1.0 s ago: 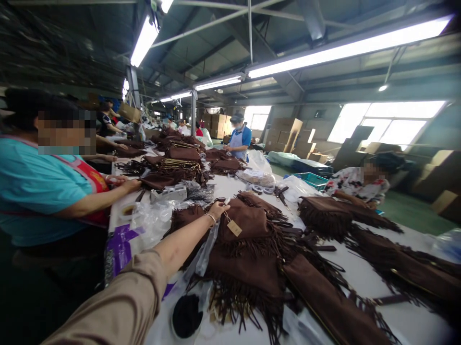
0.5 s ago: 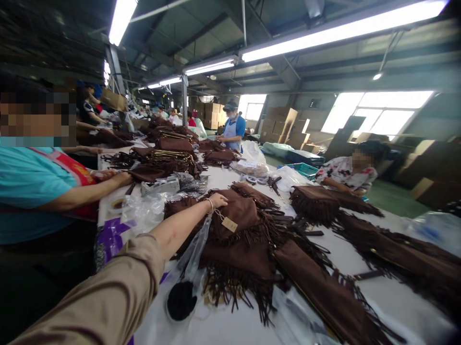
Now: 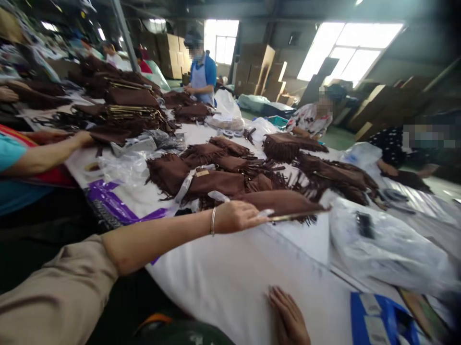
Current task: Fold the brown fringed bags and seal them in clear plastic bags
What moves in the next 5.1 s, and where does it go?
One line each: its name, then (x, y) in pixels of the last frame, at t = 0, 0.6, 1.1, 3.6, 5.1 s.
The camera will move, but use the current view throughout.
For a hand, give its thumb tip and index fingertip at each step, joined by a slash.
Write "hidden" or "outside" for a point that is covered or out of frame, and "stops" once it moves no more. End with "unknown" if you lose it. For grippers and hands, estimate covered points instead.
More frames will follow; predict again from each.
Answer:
brown fringed bag: (281, 204) (279, 286) (277, 288) (282, 296) (274, 285)
left hand: (254, 224)/(268, 223) (224, 306)/(237, 295) (221, 258)/(227, 257) unknown
right hand: (283, 326)/(271, 308) (273, 325)/(274, 300) (240, 309)/(226, 302) (246, 320)/(233, 294) (266, 315)/(248, 282)

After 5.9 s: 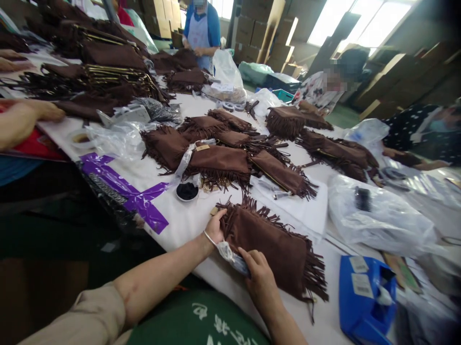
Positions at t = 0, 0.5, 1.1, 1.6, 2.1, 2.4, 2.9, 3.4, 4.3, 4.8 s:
brown fringed bag: (270, 249) (272, 252) (273, 250) (281, 265) (284, 268) (265, 256) (269, 259) (271, 251) (264, 265) (262, 268)
left hand: (229, 210)/(236, 211) (251, 257)/(255, 235) (281, 279)/(299, 276) (282, 291)/(306, 294) (263, 257)/(276, 250) (232, 218)/(230, 213) (248, 206)/(244, 218) (273, 209)/(269, 218) (253, 211)/(253, 210) (237, 242)/(245, 234)
right hand: (255, 278)/(238, 249) (247, 281)/(241, 261) (307, 317)/(292, 301) unknown

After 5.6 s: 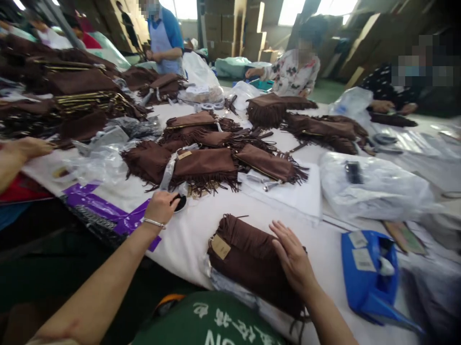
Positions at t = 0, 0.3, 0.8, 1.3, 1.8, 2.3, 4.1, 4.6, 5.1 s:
brown fringed bag: (256, 261) (256, 259) (260, 253) (262, 245) (270, 241) (270, 241) (256, 277) (299, 304) (303, 269)
large clear plastic bag: hidden hidden (285, 185) (295, 190) (311, 197) (285, 216) (257, 261) (279, 261) (282, 237)
left hand: (183, 201)/(183, 200) (183, 197)/(182, 199) (281, 193)/(281, 191) unknown
right hand: (269, 248)/(266, 229) (256, 257)/(255, 235) (260, 254)/(258, 234) (259, 254)/(257, 232) (328, 216)/(324, 198) (335, 259)/(342, 241) unknown

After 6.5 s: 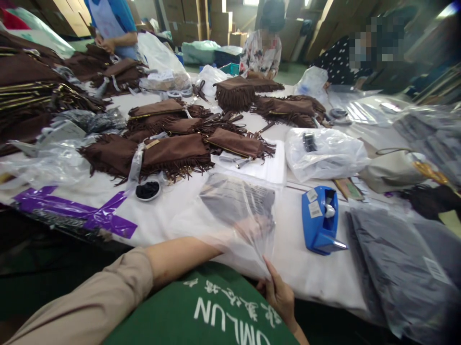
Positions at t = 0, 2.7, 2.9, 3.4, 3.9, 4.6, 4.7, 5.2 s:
small translucent packet: hidden hidden (331, 151) (290, 184) (211, 200) (223, 193) (226, 192) (235, 177)
right hand: (267, 279)/(264, 259) (315, 157)/(319, 157) (326, 153)/(325, 157) (289, 187)/(283, 194) (247, 219)/(246, 215) (305, 188)/(301, 182) (321, 172)/(315, 169) unknown

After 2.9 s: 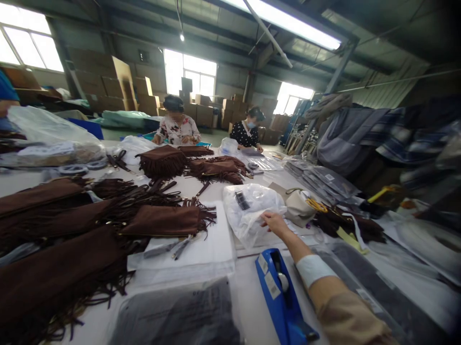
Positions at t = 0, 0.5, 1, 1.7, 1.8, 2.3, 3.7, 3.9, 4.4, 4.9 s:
small translucent packet: (262, 222) outside hidden outside outside outside outside outside outside outside
right hand: (259, 215)/(260, 218) (240, 299)/(237, 308) outside (257, 284)/(251, 269) (264, 246)/(258, 242) unknown

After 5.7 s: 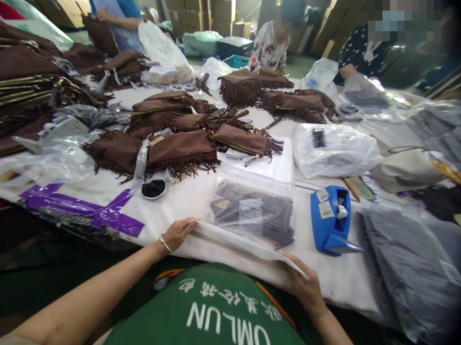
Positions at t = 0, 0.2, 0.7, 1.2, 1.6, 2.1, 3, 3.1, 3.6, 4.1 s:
brown fringed bag: (252, 212) (252, 212) (243, 220) (244, 227) (244, 221) (242, 221) (243, 221) (242, 222) stops
large clear plastic bag: (249, 225) (243, 229) (240, 230) (242, 234) (242, 232) (239, 228) (241, 230) stops
piece of clear tape: hidden hidden hidden hidden hidden hidden (354, 250) (353, 260) (247, 210) hidden
left hand: (196, 224)/(201, 227) (198, 212)/(198, 220) (195, 220)/(193, 227) (229, 221)/(229, 214) (238, 220)/(235, 222) (239, 220)/(235, 221) stops
right hand: (286, 265)/(277, 255) (287, 251)/(282, 250) (286, 245)/(280, 247) (279, 241)/(277, 247) (316, 245)/(309, 251) (365, 245)/(350, 240) (355, 257)/(377, 253) (355, 258)/(384, 255) (255, 225)/(244, 204) (261, 218)/(263, 196)

